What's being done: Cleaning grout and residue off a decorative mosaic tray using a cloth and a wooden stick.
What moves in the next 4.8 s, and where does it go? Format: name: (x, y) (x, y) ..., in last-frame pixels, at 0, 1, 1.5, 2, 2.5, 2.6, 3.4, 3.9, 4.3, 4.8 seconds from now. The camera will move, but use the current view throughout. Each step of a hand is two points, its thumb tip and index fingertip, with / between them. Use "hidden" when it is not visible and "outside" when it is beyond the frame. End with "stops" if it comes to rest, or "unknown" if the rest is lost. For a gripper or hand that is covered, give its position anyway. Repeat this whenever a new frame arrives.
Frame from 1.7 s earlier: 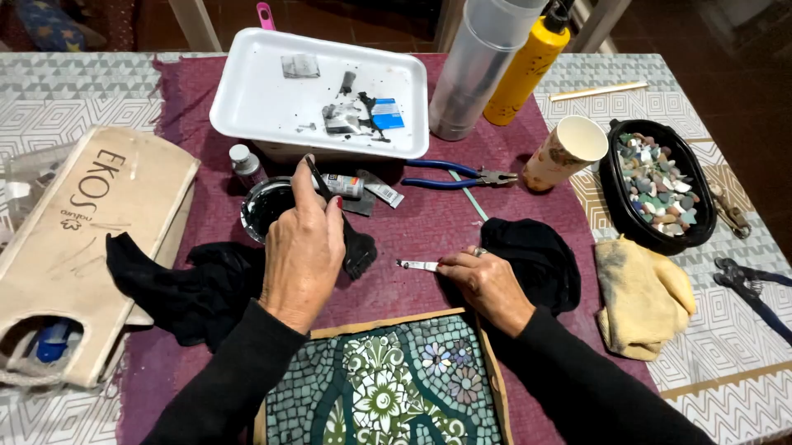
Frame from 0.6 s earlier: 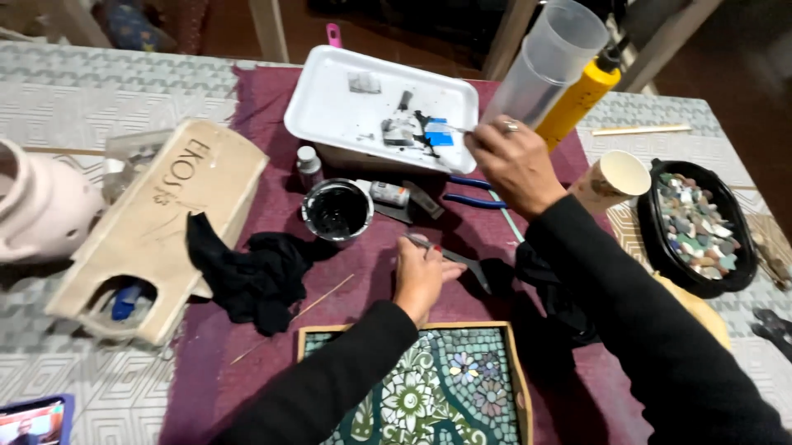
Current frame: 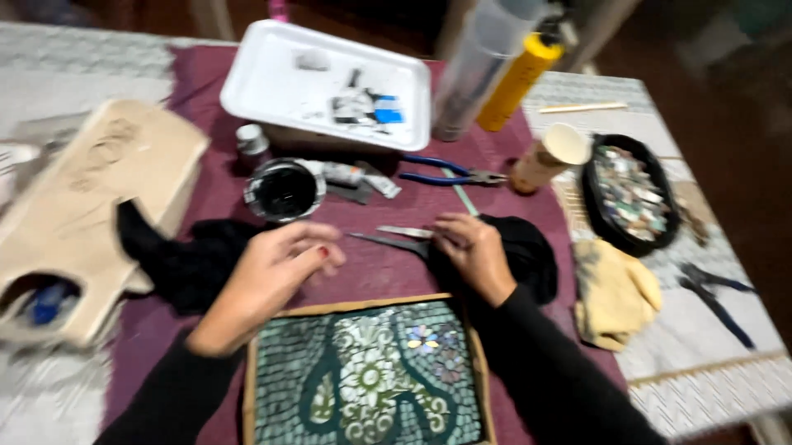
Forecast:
small metal tweezers: (406, 231) (421, 219) stops
black cloth: (526, 253) (572, 291) (437, 379) (399, 383) (559, 331) (562, 344) stops
black cloth: (186, 262) (186, 262) (186, 262) (186, 262) (197, 268) (192, 275) (350, 342) (582, 231) (616, 233) (646, 234)
left hand: (322, 256)/(337, 232) (166, 277)/(149, 236) (435, 349)/(441, 337) (363, 294)/(377, 294) (230, 264)/(213, 257) (202, 255)/(194, 248) (331, 245)/(348, 248) (544, 188)/(528, 169) (547, 230)/(561, 207) (538, 200)/(547, 199)
right hand: (436, 241)/(432, 225) (592, 252)/(581, 239) (502, 373)/(486, 337) (428, 355)/(402, 314) (584, 295)/(577, 272) (566, 299)/(577, 270) (434, 330)/(413, 272) (645, 212)/(633, 213) (685, 207)/(692, 196) (717, 229)/(702, 240)

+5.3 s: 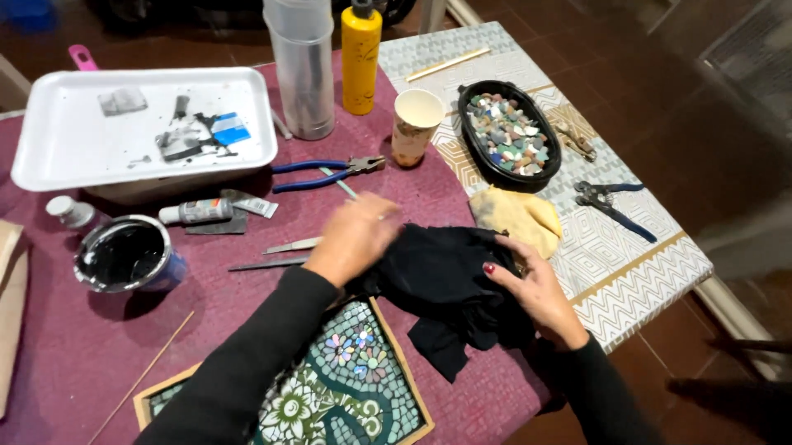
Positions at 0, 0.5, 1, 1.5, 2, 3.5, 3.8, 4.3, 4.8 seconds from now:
black cloth: (443, 272) (449, 295) (449, 277) (437, 250) (433, 312) (205, 413) (252, 437) outside outside
left hand: (394, 234)/(396, 214) (407, 258)/(406, 247) (404, 217)/(415, 199) (444, 200)/(433, 172) (430, 271)/(459, 212) (292, 312)/(284, 316) (145, 398)/(145, 394) (147, 417)/(140, 409) (147, 411)/(146, 399)
right hand: (482, 270)/(497, 235) (492, 299)/(492, 256) (517, 242)/(517, 224) (464, 287)/(471, 248) (509, 252)/(465, 252) (343, 366)/(341, 332) (347, 430)/(313, 401) outside outside

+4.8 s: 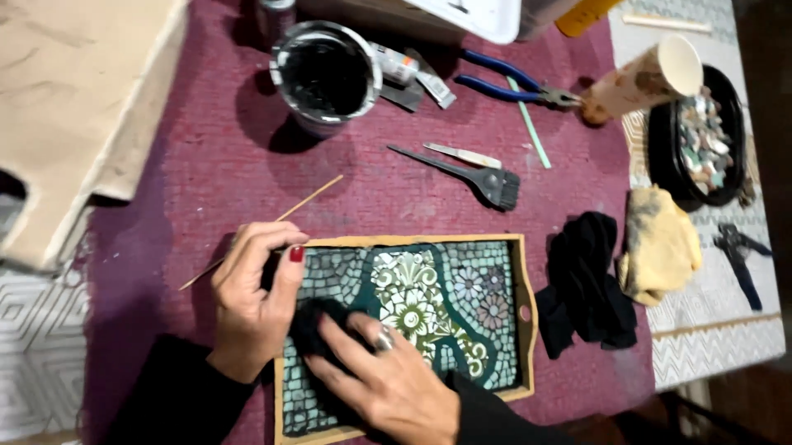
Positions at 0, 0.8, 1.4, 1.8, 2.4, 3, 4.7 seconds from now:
black cloth: (322, 334) (493, 281) (473, 280) (312, 341) (340, 374) (412, 280) (437, 291)
left hand: (299, 255)/(302, 241) (304, 254)/(308, 241) (294, 258)/(302, 245) (278, 254)/(284, 231) (267, 253)/(263, 222) (267, 260)/(276, 226) (276, 248)/(281, 220)
right hand: (346, 371)/(320, 345) (502, 315)/(478, 274) (482, 308)/(458, 269) (329, 388)/(310, 360) (371, 405)/(353, 391) (421, 318)/(398, 290) (472, 323)/(439, 309)

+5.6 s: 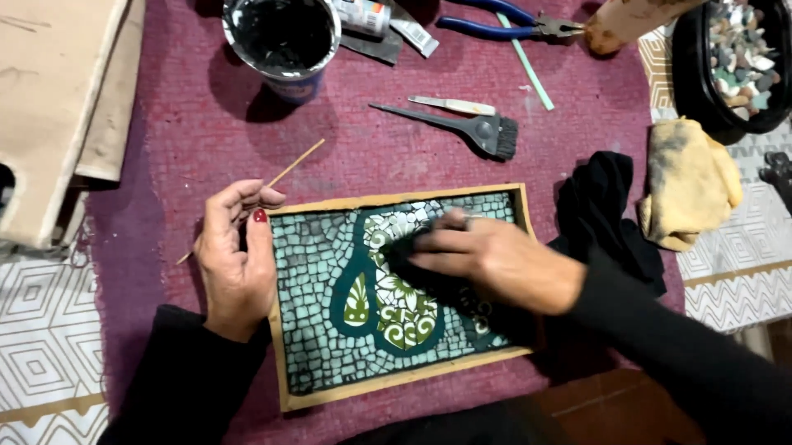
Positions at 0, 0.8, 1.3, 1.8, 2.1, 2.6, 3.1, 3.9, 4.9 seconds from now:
black cloth: (411, 253) (428, 244) (329, 312) (459, 226) (319, 246) (403, 223) (434, 221) (421, 223) (574, 189)
right hand: (463, 280)/(418, 275) (465, 269)/(428, 261) (356, 336)/(324, 314) (467, 269)/(445, 220) (358, 265)/(344, 251) (409, 256)/(397, 219) (436, 251)/(422, 222) (432, 253)/(428, 238) (609, 194)/(584, 154)

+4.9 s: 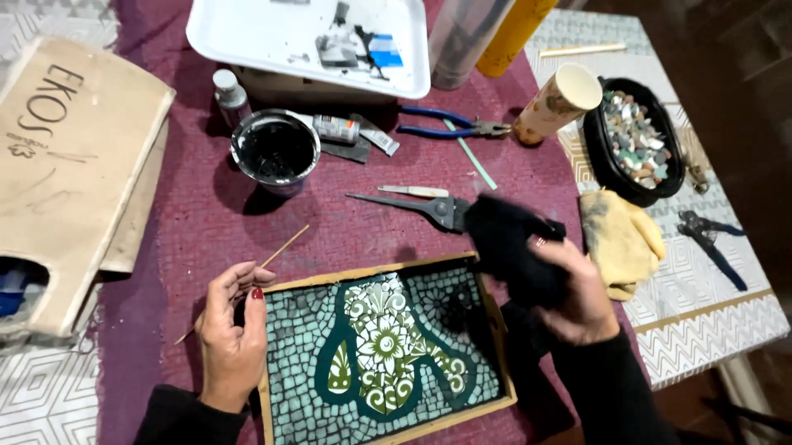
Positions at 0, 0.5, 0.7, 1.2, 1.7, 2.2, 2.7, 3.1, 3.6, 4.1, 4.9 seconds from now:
black cloth: (510, 247) (474, 227) (496, 228) (554, 221) (556, 231) (542, 240) (431, 324) (317, 333) (338, 326) (276, 338) (286, 336)
left hand: (260, 295)/(252, 264) (434, 316)/(402, 236) (395, 297)/(421, 298) (22, 208)/(37, 212) (149, 232)/(146, 226) (166, 251)/(130, 236) (98, 277)/(12, 224) (242, 333)/(220, 294) (241, 340)/(213, 296) (234, 341)/(203, 299) (236, 341)/(205, 299)
right hand: (535, 249)/(514, 219) (507, 220)/(481, 214) (519, 213)/(492, 203) (578, 216)/(548, 205) (574, 222)/(544, 213) (581, 212)/(534, 209) (459, 347)/(432, 299) (320, 341)/(303, 319) (388, 345)/(342, 314) (298, 377)/(269, 355) (321, 367)/(290, 340)

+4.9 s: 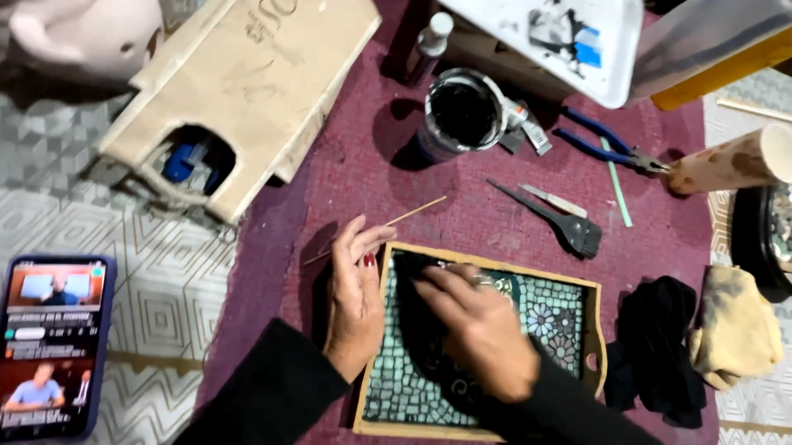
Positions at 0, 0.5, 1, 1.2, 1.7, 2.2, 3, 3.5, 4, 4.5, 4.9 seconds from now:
black cloth: (415, 282) (405, 281) (407, 281) (392, 374) (468, 291) (430, 287) (546, 311) (411, 362) (407, 383) (397, 376) (402, 330)
right hand: (438, 323)/(419, 287) (418, 316)/(401, 285) (420, 329)/(400, 292) (402, 399)/(392, 386) (480, 319)/(460, 285) (439, 311)/(426, 281) (555, 333)/(537, 294) (433, 405)/(417, 375) (438, 421)/(421, 400) (427, 404)/(403, 384) (420, 361)/(398, 346)

